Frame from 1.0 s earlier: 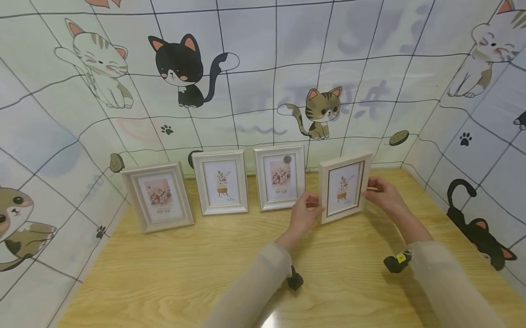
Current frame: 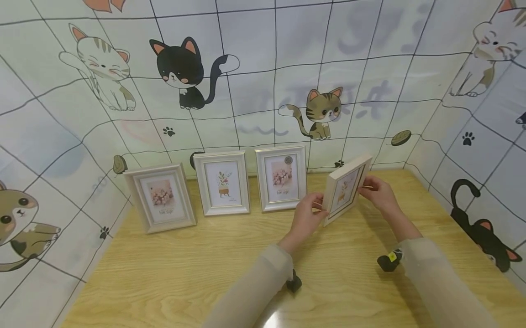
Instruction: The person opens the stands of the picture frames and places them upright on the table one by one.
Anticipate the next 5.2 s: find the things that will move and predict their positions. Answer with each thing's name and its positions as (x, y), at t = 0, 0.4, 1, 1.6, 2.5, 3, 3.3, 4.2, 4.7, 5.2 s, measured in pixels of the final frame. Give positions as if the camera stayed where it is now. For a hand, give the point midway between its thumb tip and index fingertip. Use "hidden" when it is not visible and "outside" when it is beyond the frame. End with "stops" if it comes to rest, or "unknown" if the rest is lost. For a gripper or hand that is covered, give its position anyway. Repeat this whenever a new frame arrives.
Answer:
right hand: (361, 185) (365, 179) (371, 171) (361, 175) (347, 186) (344, 190) stops

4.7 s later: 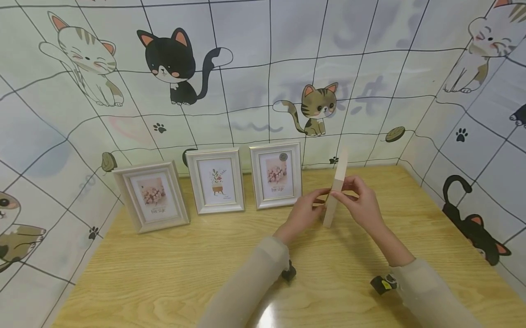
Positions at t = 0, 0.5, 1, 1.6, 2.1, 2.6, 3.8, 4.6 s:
left hand: (331, 197) (326, 194) (320, 192) (322, 193) (322, 194) (326, 196) (339, 204) (340, 205)
right hand: (339, 188) (338, 188) (337, 188) (341, 192) (339, 193) (339, 193) (340, 193) (364, 177)

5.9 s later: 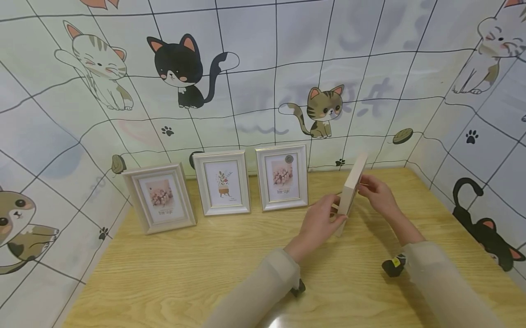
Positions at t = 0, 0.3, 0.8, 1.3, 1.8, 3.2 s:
light wooden picture frame: (351, 192) (352, 192) (354, 187) (356, 179) (352, 177) (347, 183)
left hand: (349, 210) (348, 208) (339, 198) (332, 189) (333, 194) (331, 201)
right hand: (361, 181) (363, 181) (371, 181) (374, 177) (374, 175) (371, 182)

